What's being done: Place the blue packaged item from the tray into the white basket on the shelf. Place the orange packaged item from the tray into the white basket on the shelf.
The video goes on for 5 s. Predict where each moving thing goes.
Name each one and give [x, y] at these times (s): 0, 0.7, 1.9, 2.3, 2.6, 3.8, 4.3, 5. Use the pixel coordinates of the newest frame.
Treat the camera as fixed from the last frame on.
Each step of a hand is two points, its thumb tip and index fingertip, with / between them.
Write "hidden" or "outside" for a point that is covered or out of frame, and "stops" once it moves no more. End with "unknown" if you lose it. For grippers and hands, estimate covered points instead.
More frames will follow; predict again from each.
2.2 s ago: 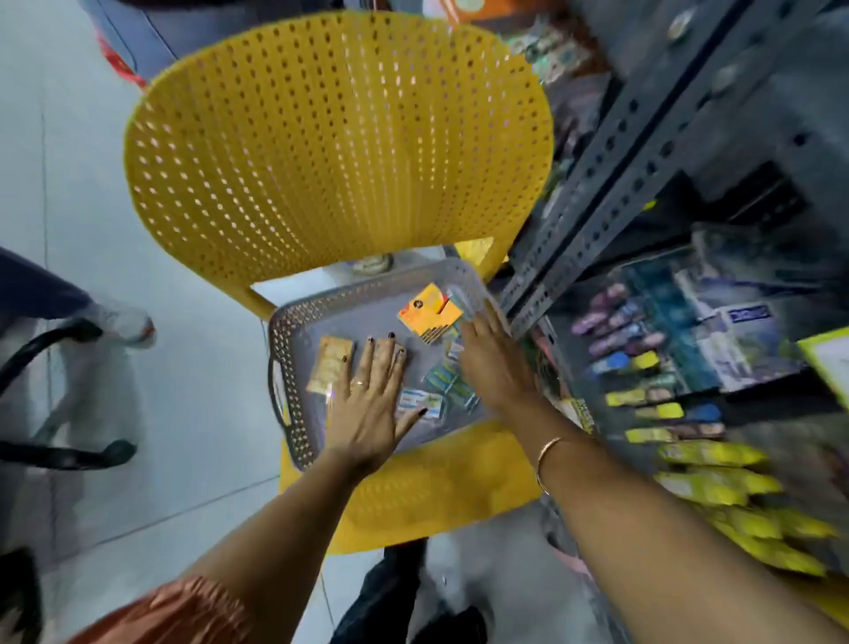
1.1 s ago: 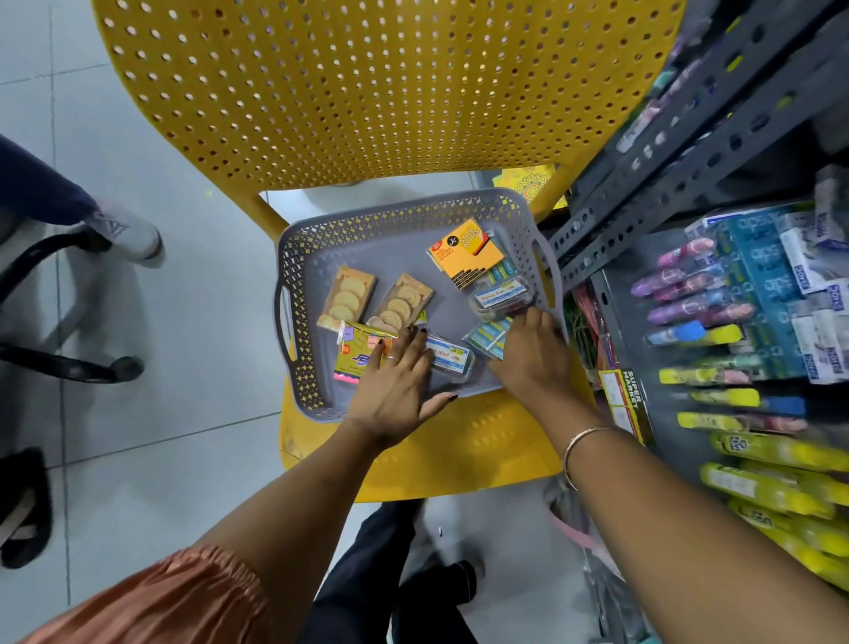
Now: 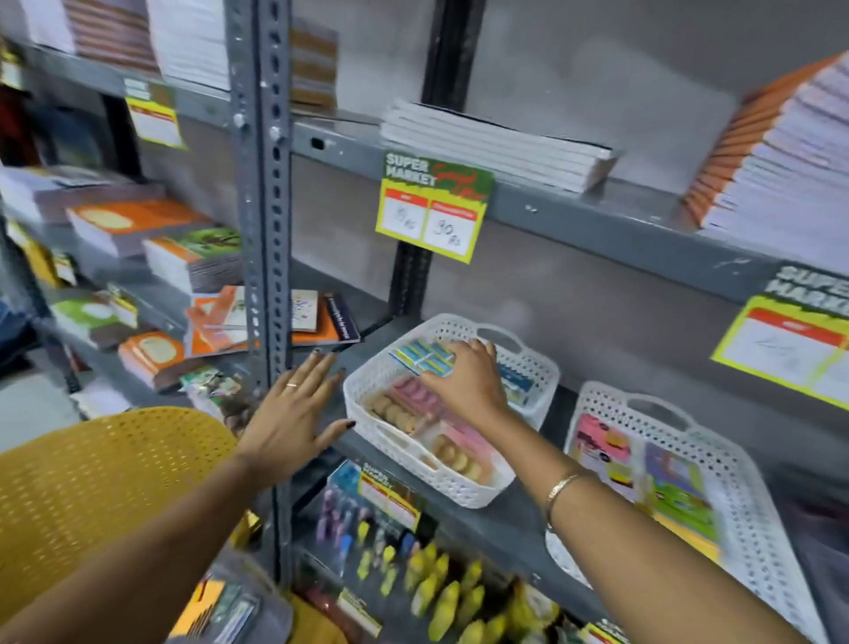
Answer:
blue-green striped eraser pack: [424, 359] [493, 399] [484, 403] [492, 407] stops
orange sticky note pack: [199, 607] hidden hidden hidden hidden [183, 616] [188, 620] [161, 509]
left hand: [357, 413]/[339, 373] [428, 433]/[414, 418] [425, 433]/[413, 417] [388, 433]/[378, 383] [234, 516]/[215, 475] outside outside outside/[181, 631]
right hand: [421, 370]/[445, 350] [491, 408]/[514, 393] [490, 425]/[501, 412] [447, 353]/[459, 354] [263, 385]/[273, 389] [205, 618]/[169, 589] [208, 619]/[179, 590] [165, 542]/[169, 476]

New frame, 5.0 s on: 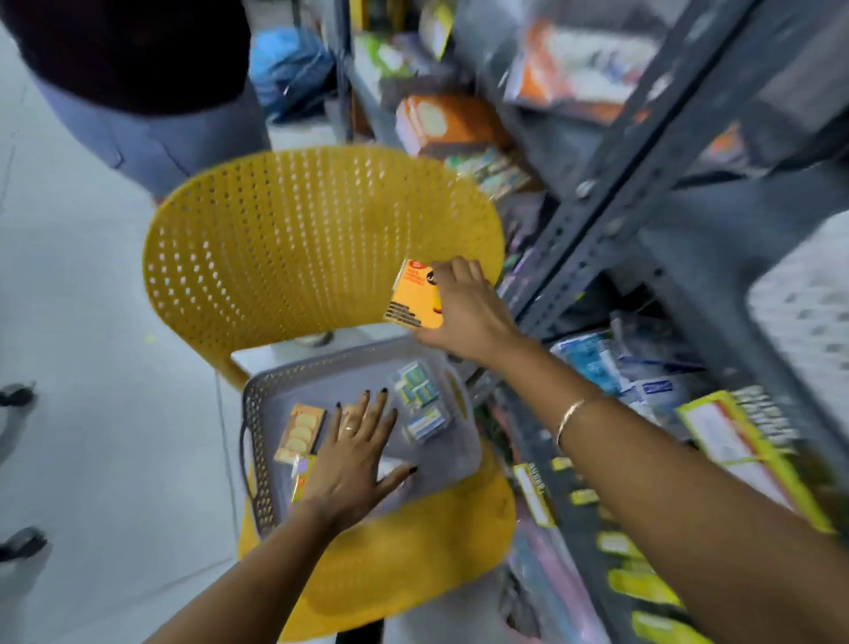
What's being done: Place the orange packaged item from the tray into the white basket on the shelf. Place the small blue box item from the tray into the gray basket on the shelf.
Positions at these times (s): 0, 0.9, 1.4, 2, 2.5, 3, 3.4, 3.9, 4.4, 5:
orange sticky note pack: [417, 295] outside outside outside outside outside outside stops
left hand: [415, 462]/[392, 416] outside outside outside outside outside outside [655, 418]/[638, 324] [365, 521]/[342, 482] [361, 522]/[343, 472]
right hand: [411, 332]/[432, 262] outside outside outside outside outside outside outside/[843, 273] [385, 490]/[389, 459] [403, 467]/[399, 435]

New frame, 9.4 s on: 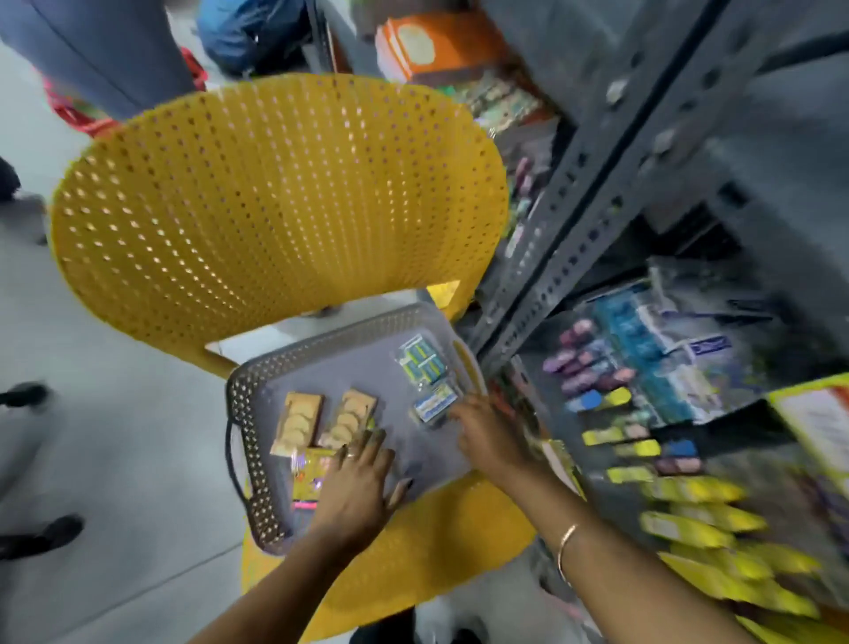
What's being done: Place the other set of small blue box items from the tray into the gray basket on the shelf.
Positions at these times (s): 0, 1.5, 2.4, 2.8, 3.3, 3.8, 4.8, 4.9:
small blue-labelled pin box: [435, 402] [470, 346] hidden hidden hidden hidden hidden hidden
left hand: [409, 480]/[386, 472] [435, 442]/[397, 426] unknown
right hand: [468, 428]/[448, 415] [470, 367]/[472, 321] unknown

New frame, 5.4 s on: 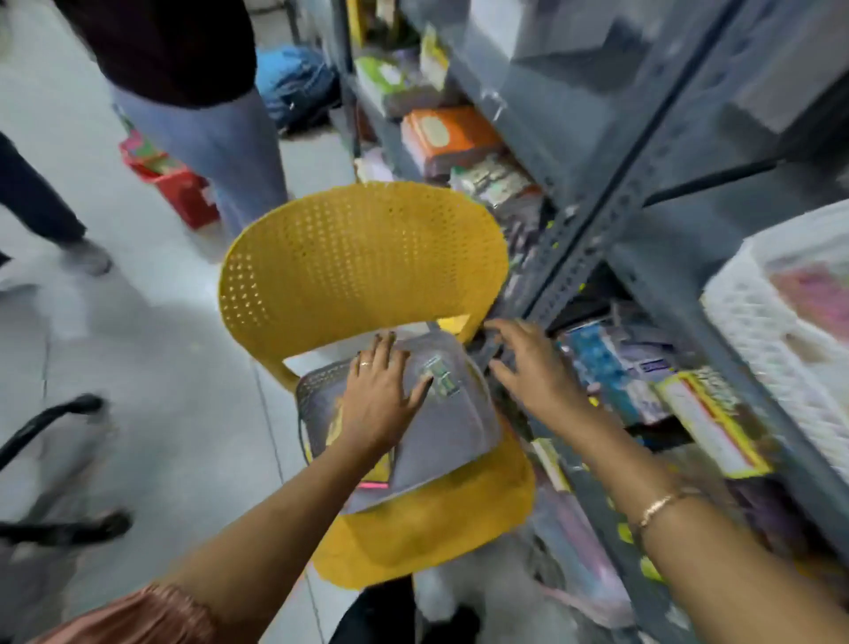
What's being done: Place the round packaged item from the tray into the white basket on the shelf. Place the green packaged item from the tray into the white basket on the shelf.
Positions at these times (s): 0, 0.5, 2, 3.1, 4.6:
round biscuit-shaped eraser pack: [380, 424] [378, 431] [752, 177] outside hidden
left hand: [427, 378]/[402, 363] [376, 472]/[350, 458] [626, 301]/[602, 236] [699, 333]/[677, 268] [421, 459]/[400, 438]
right hand: [492, 362]/[486, 325] [390, 422]/[369, 408] [767, 197]/[780, 175] outside [428, 400]/[439, 376]

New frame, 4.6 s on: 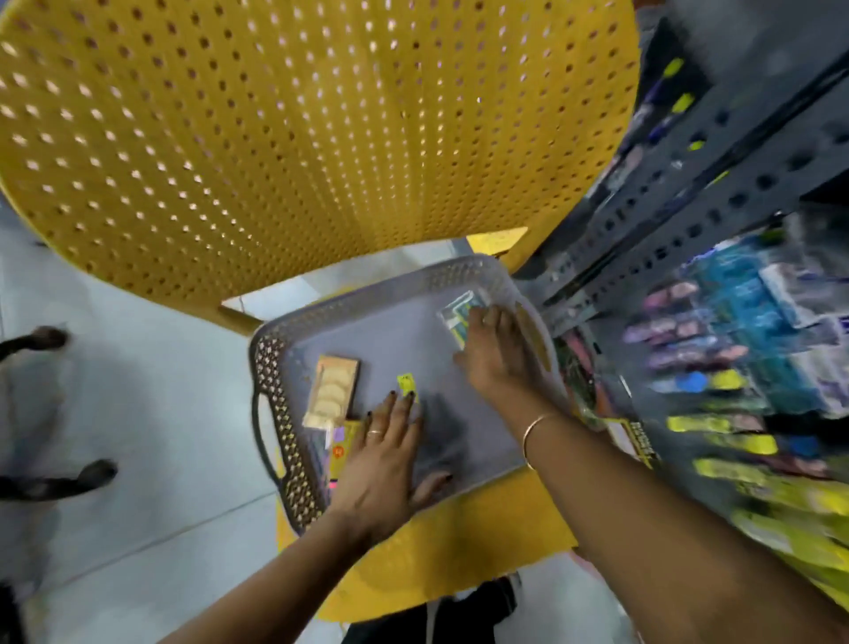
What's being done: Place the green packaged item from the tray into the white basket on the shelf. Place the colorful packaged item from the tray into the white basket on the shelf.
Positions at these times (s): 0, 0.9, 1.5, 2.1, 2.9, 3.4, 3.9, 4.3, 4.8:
green striped eraser pack: [463, 319] [522, 308] hidden hidden hidden hidden hidden hidden hidden
left hand: [447, 462]/[415, 416] [465, 485]/[424, 461] unknown
right hand: [458, 357]/[474, 322] [522, 345]/[550, 280] unknown

